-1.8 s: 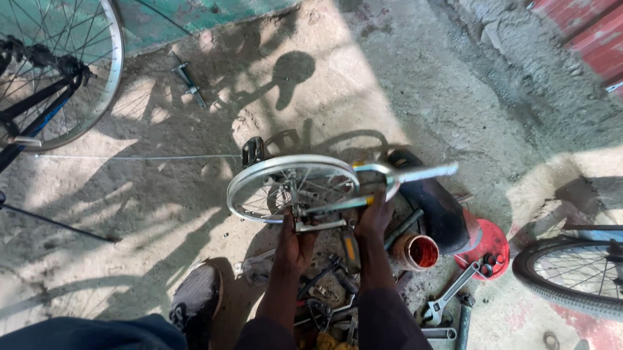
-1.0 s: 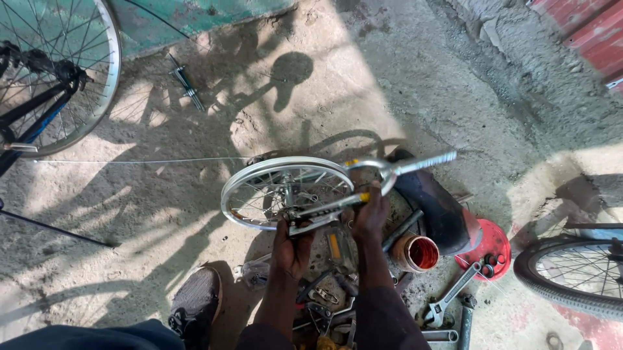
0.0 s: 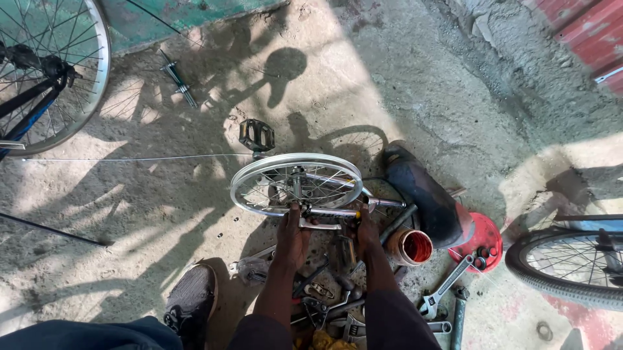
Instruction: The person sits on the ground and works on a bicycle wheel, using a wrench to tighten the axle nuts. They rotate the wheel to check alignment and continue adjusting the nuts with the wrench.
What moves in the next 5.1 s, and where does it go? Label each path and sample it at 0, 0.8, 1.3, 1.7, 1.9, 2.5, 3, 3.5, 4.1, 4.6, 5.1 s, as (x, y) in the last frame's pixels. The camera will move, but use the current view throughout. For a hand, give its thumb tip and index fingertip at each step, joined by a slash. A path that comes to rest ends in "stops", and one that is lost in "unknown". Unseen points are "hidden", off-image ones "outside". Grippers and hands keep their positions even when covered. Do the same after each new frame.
left hand: (294, 205)/(302, 213) (293, 206)/(301, 204) stops
right hand: (363, 204)/(354, 219) (322, 208)/(320, 203) (316, 206)/(316, 203) (318, 208)/(317, 201) (317, 207)/(317, 201) (318, 209)/(318, 204) (317, 209)/(316, 202) (319, 206)/(317, 200) (317, 209)/(316, 200) (315, 210)/(315, 203) (321, 208)/(321, 206)

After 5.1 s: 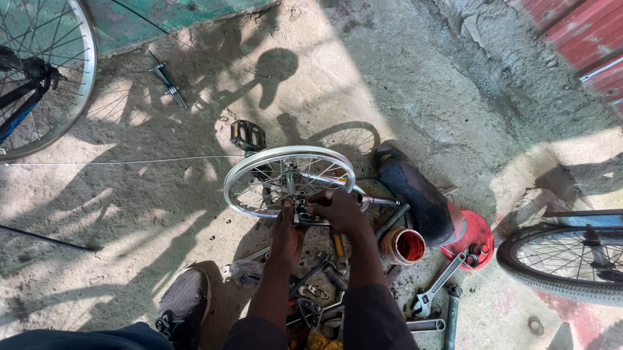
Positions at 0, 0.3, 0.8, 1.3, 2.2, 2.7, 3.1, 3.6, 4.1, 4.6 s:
left hand: (290, 202)/(296, 201) (287, 202)/(295, 202) (288, 201)/(291, 200) (292, 202)/(295, 200) (302, 210)/(304, 209) stops
right hand: (314, 207)/(314, 204) (412, 155)/(403, 156) (311, 203)/(309, 198) (306, 207)/(306, 202) (304, 218)/(312, 214) (307, 218)/(308, 207) (313, 215)/(312, 207) stops

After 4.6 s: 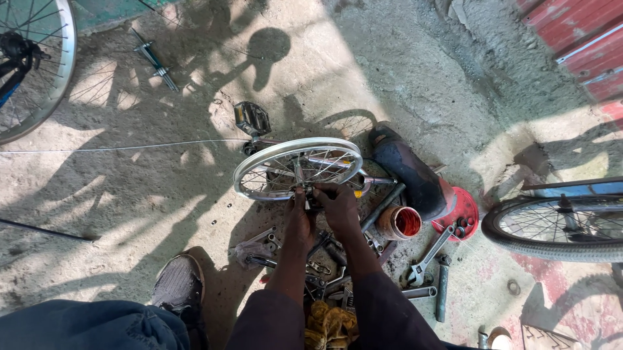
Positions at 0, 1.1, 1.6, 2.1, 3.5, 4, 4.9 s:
left hand: (300, 192)/(304, 189) (297, 189)/(303, 189) (297, 189)/(302, 190) (298, 190)/(298, 191) (296, 186)/(291, 194) (296, 189)/(297, 191) (294, 185)/(292, 192)
right hand: (315, 193)/(315, 187) (323, 194)/(318, 187) (332, 201)/(335, 188) (328, 194)/(326, 184) (319, 189)/(317, 182) (304, 192)/(303, 183) (299, 193)/(296, 185)

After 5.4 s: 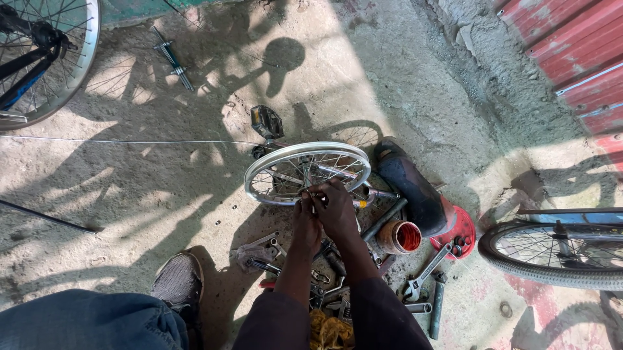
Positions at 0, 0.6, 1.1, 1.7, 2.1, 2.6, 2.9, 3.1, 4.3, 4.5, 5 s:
left hand: (305, 191)/(299, 198) (306, 190)/(300, 199) (308, 189)/(300, 197) (307, 189)/(298, 197) (312, 198)/(303, 197) (322, 201)/(313, 200) (308, 192)/(300, 197) stops
right hand: (314, 198)/(310, 189) (333, 191)/(328, 188) (320, 188)/(323, 188) (318, 193)/(312, 189) (327, 194)/(319, 187) (338, 195)/(330, 190) (335, 193)/(328, 190) (335, 193)/(328, 190) (341, 194)/(339, 187) (341, 190)/(335, 188) (328, 190)/(325, 185)

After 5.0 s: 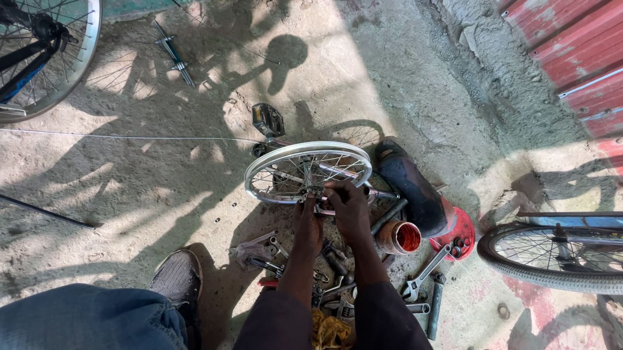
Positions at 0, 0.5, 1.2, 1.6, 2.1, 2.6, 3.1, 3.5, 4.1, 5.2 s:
left hand: (312, 195)/(302, 198) (309, 194)/(308, 195) (310, 194)/(312, 198) (310, 193)/(313, 195) (311, 194)/(313, 196) (311, 194)/(303, 197) (296, 201)/(301, 198) (297, 199)/(298, 200) (303, 198)/(300, 203) (315, 207)/(297, 193)
right hand: (329, 191)/(326, 185) (309, 194)/(305, 190) (310, 192)/(307, 189) (310, 192)/(310, 189) (308, 192)/(310, 188) (330, 187)/(326, 185) (329, 189)/(326, 189) (330, 190)/(326, 189) stops

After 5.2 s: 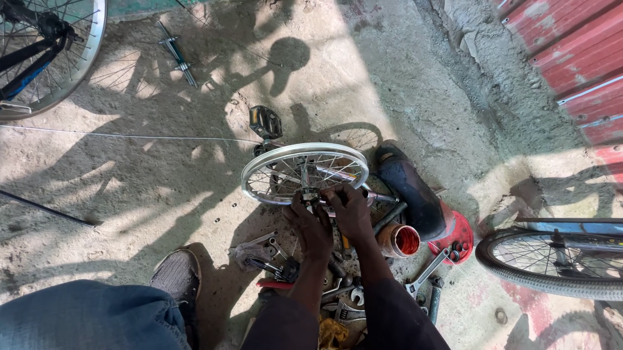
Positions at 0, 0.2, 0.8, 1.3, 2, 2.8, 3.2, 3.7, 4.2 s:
left hand: (319, 208)/(301, 193) (320, 207)/(305, 193) (300, 194)/(293, 199) (304, 192)/(299, 198) stops
right hand: (331, 192)/(326, 192) (332, 191)/(326, 191) (334, 191)/(328, 193) (337, 192)/(331, 193) (340, 192)/(335, 192) (319, 195)/(317, 191) stops

